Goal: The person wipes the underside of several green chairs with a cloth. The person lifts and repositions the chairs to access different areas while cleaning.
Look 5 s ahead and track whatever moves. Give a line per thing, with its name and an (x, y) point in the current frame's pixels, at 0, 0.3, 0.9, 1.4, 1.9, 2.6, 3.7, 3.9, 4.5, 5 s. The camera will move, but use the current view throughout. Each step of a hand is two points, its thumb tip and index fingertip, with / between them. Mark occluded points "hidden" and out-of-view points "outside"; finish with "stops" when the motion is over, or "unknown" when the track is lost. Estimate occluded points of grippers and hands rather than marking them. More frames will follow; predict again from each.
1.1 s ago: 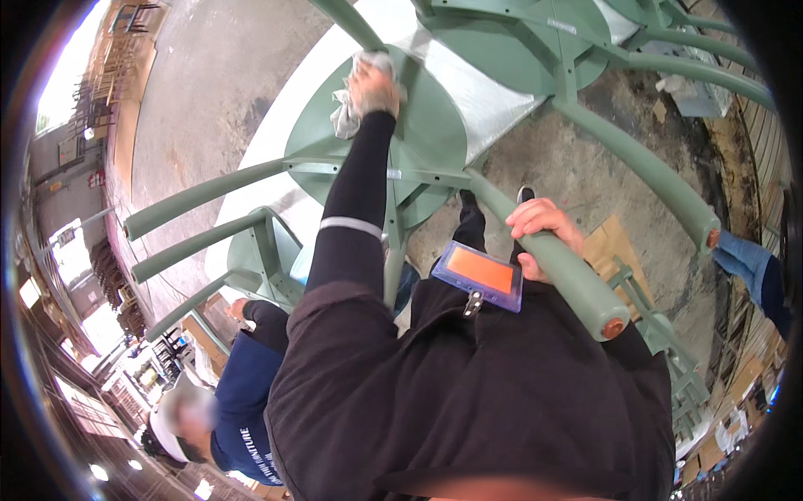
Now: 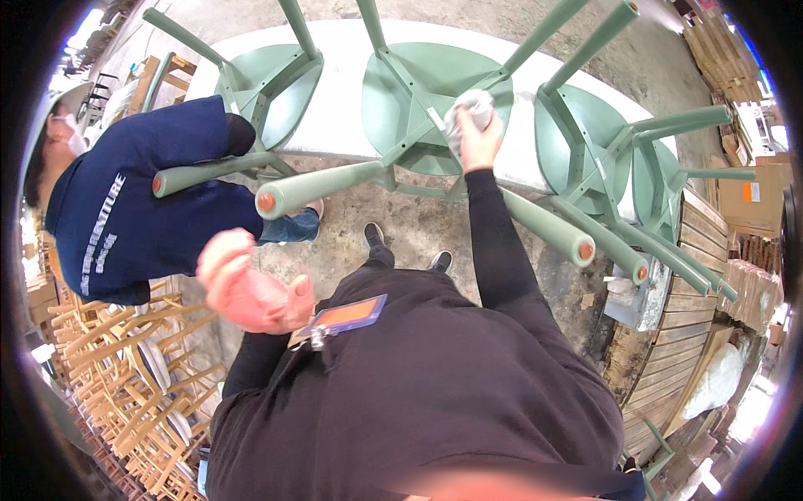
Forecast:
light grey cleaning cloth: (467, 115) (442, 119) (439, 115) (421, 116) (411, 76) (424, 102) (402, 77) (450, 152) (405, 166) (387, 162)
left hand: (300, 267)/(242, 243) (312, 192)/(312, 169) (301, 190)/(305, 181) (291, 197)/(290, 181) (293, 204)/(291, 185) (293, 201)/(290, 176) (268, 182)/(274, 166) (272, 187)/(280, 168) (283, 181)/(288, 164) (299, 176)/(294, 164)
right hand: (459, 109)/(473, 102) (415, 140)/(431, 120) (427, 150)/(425, 126) (430, 128)/(426, 108) (413, 87)/(421, 69) (433, 111)/(434, 92) (419, 94)/(404, 78) (498, 177)/(473, 165) (400, 153)/(415, 145) (387, 163)/(395, 158)

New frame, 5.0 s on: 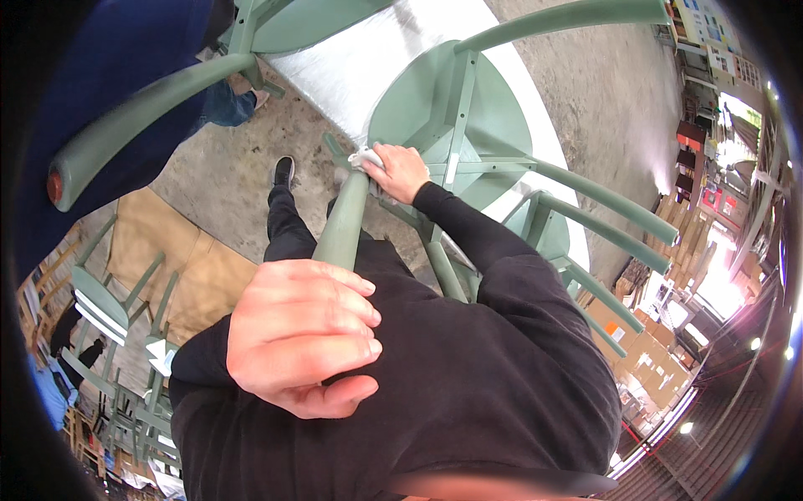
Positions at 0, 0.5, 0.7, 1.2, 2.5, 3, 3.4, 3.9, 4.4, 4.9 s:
light grey cleaning cloth: (366, 162) (366, 157) (389, 123) (432, 55) (429, 103) (431, 103) (436, 81) (444, 62) (409, 129) (356, 99)
left hand: (381, 382)/(372, 350) (376, 387)/(366, 334) (372, 391)/(366, 334) (343, 403)/(337, 340) (354, 403)/(352, 332) (350, 395)/(354, 331) (342, 401)/(347, 339) (340, 393)/(346, 336) (346, 372)/(360, 326) (333, 378)/(347, 323)
right hand: (367, 167)/(375, 160) (362, 149)/(373, 155) (394, 85)/(394, 85) (447, 58)/(448, 53) (419, 121)/(422, 108) (420, 122)/(425, 106) (422, 99)/(429, 82) (425, 75)/(432, 57) (385, 148)/(397, 127) (402, 79)/(410, 68)

